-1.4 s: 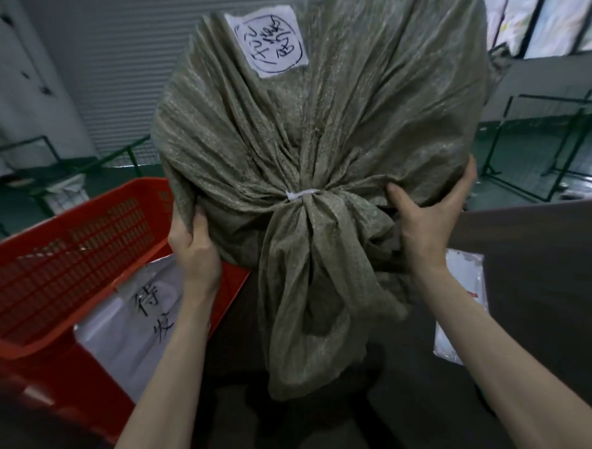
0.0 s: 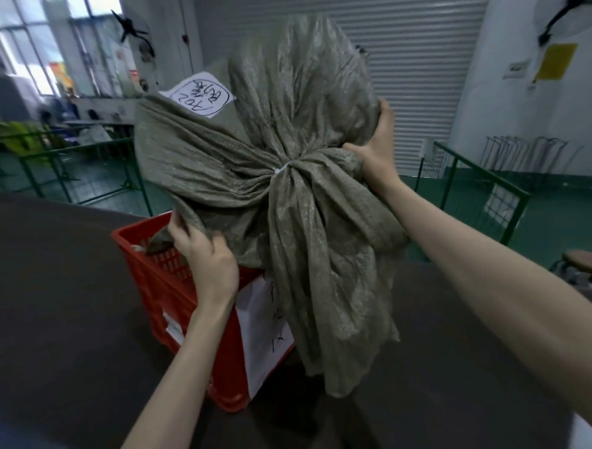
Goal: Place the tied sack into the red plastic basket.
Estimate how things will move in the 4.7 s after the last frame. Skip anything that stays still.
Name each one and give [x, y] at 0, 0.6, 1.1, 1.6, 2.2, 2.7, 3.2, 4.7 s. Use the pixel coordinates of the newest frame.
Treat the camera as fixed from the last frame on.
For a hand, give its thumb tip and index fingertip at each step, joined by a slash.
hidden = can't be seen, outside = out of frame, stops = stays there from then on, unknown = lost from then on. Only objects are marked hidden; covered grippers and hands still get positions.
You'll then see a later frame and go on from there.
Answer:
tied gray-green woven sack: [273, 162] [254, 192] [257, 226] [267, 250] [275, 253] [277, 251] [264, 250] [246, 248]
left hand: [215, 230]/[191, 200] [229, 237]/[204, 237] [236, 246]/[224, 253] [269, 261]/[261, 249] [322, 302]/[292, 283] [345, 270]/[334, 267] [269, 204]/[271, 199] [257, 283]/[242, 283]
right hand: [337, 145]/[372, 107] [315, 161]/[333, 150] [302, 175]/[305, 169] [314, 222]/[323, 193] [336, 274]/[346, 258] [359, 283]/[350, 267] [359, 271]/[351, 263] [314, 252]/[301, 253]

